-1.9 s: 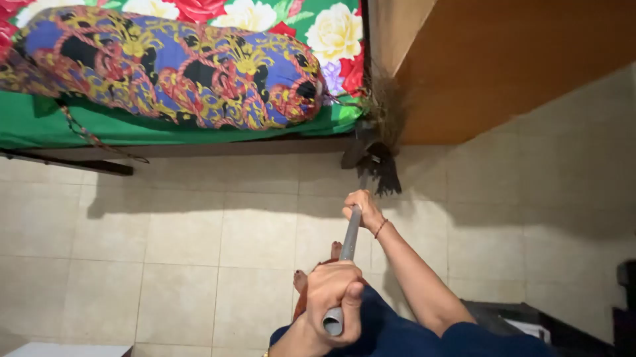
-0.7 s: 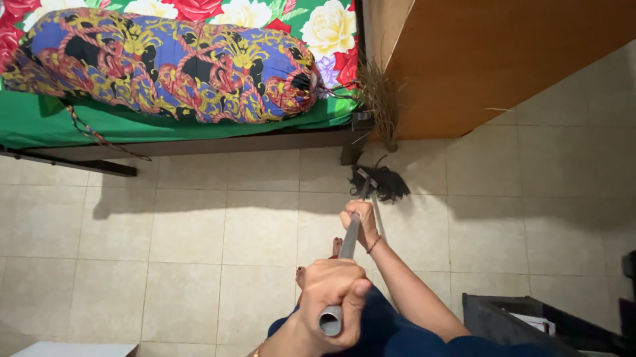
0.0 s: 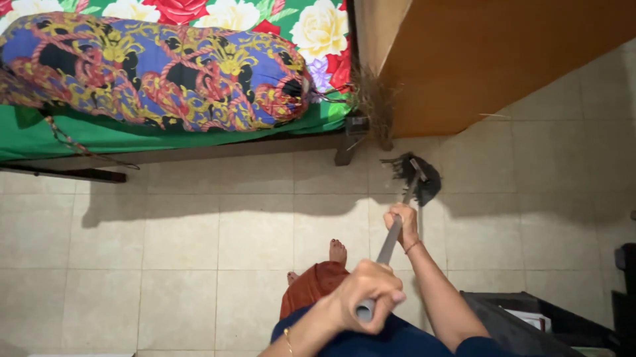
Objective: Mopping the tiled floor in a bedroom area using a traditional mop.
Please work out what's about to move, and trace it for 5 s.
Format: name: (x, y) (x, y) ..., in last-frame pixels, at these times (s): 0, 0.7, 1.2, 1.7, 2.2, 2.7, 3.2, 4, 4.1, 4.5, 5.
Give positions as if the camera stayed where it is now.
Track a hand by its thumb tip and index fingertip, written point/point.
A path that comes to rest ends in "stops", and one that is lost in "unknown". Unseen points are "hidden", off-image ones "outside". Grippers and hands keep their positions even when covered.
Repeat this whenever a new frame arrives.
string mop with gray handle: (395, 230) (343, 258) (248, 254) (179, 291) (210, 247) (174, 257) (171, 254) outside outside outside outside
left hand: (399, 294)/(377, 302) outside outside outside outside outside outside/(51, 356) outside outside outside outside
right hand: (387, 214)/(393, 218) (346, 236)/(353, 242) (272, 224)/(278, 229) (219, 260)/(223, 265) (247, 219)/(250, 224) (210, 228)/(223, 238) (206, 225)/(213, 233) (300, 326)/(301, 339) (301, 337)/(301, 349) outside outside

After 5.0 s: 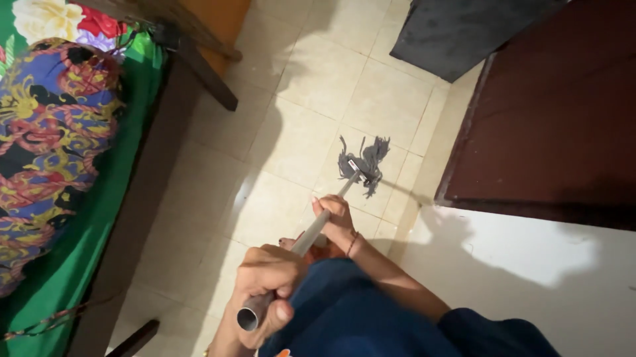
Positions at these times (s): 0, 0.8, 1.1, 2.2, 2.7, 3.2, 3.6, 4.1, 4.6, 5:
string mop with gray handle: (318, 224) (349, 230) (353, 225) (301, 290) (266, 286) outside (293, 291) (332, 197) (357, 172) (361, 165)
left hand: (288, 305)/(270, 293) (337, 323)/(316, 314) (346, 319)/(321, 318) outside unknown
right hand: (313, 200)/(323, 211) (336, 208)/(342, 217) (338, 207)/(348, 216) (307, 230)/(321, 243) (267, 258)/(278, 276) (256, 266)/(267, 283) (295, 241)/(306, 243) (321, 179)/(330, 185) (345, 162)/(348, 168) (349, 156)/(350, 161)

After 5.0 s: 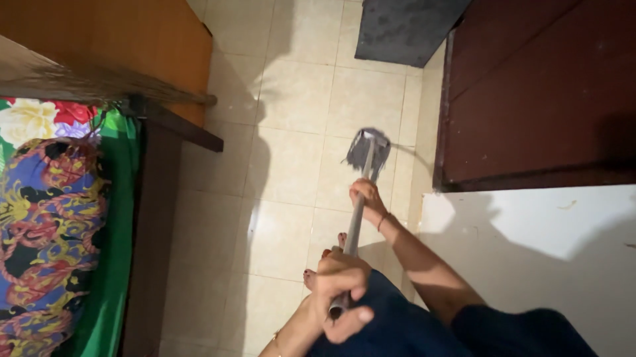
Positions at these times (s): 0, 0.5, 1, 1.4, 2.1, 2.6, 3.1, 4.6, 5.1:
string mop with gray handle: (358, 209) (345, 214) (348, 201) (342, 238) (345, 254) (312, 326) (341, 327) (358, 342) outside
left hand: (361, 323)/(342, 305) (346, 332)/(327, 315) (354, 304)/(331, 292) (299, 315)/(285, 318) (290, 353)/(274, 349) outside outside outside outside
right hand: (350, 191)/(352, 196) (341, 197)/(343, 201) (341, 185)/(343, 192) (336, 221)/(339, 225) (342, 230)/(345, 237) (318, 279)/(320, 286) (347, 282)/(349, 287) (352, 286)/(353, 295) (340, 314)/(344, 323)

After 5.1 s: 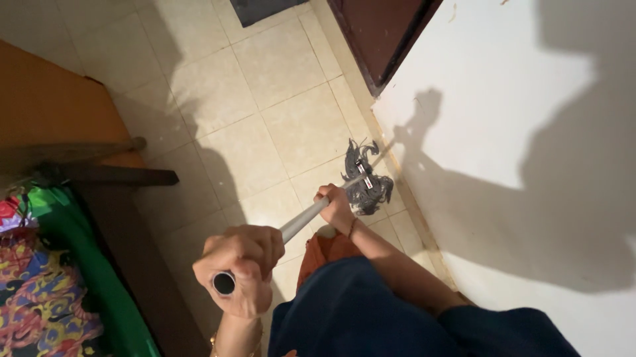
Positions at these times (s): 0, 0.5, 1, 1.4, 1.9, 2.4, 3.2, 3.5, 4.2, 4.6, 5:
string mop with gray handle: (315, 208) (318, 205) (307, 223) (285, 224) (294, 200) (309, 201) (316, 269) (317, 248) (336, 243) (332, 258) (348, 272)
left hand: (236, 268)/(261, 275) (268, 283)/(279, 285) (255, 313)/(251, 320) (222, 315)/(229, 320) (248, 270)/(260, 283) (292, 291)/(296, 293) outside outside outside outside outside
right hand: (317, 195)/(325, 200) (322, 189)/(328, 193) (313, 202)/(320, 208) (295, 207)/(303, 211) (300, 189)/(307, 192) (309, 187)/(317, 190) (315, 249)/(328, 249) (319, 224)/(329, 226) (330, 216)/(341, 217) (327, 226)/(335, 226) (342, 244)/(345, 237)

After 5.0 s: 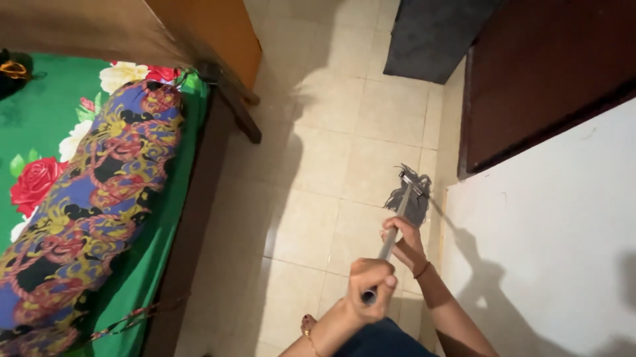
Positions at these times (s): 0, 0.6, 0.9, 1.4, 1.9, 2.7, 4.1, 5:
string mop with gray handle: (391, 238) (297, 321) (285, 334) (284, 329) (360, 284) (378, 303) (334, 338) (351, 350)
left hand: (395, 276)/(382, 291) outside outside outside (339, 349)/outside outside outside outside
right hand: (382, 230)/(388, 225) (305, 293)/(318, 300) (303, 291)/(314, 303) (295, 306)/(306, 309) (357, 264)/(360, 271) (370, 277)/(379, 284) (334, 300)/(346, 298) (348, 309)/(363, 310)

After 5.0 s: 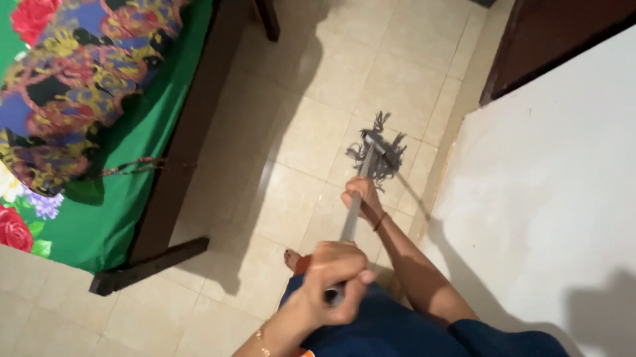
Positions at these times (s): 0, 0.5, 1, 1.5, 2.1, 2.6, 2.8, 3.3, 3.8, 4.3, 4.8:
string mop with gray handle: (354, 208) (350, 218) (401, 212) (315, 214) (225, 258) (212, 251) (218, 221) (220, 185) (210, 176) (222, 179) (173, 234)
left hand: (368, 276)/(353, 289) (370, 282)/(324, 296) (413, 254)/(377, 264) (314, 282)/(306, 304) outside (183, 341)/outside (192, 297)/(181, 318) (175, 233)/(180, 249) (113, 204)/(141, 220) (142, 210)/(165, 222) (33, 314)/(77, 331)
right hand: (347, 196)/(361, 199) (337, 205)/(352, 212) (392, 199)/(403, 207) (311, 197)/(325, 199) (247, 230)/(255, 230) (238, 227)/(247, 222) (239, 205)/(247, 202) (244, 180)/(252, 176) (241, 175)/(250, 170) (246, 174)/(254, 172) (212, 226)/(225, 221)

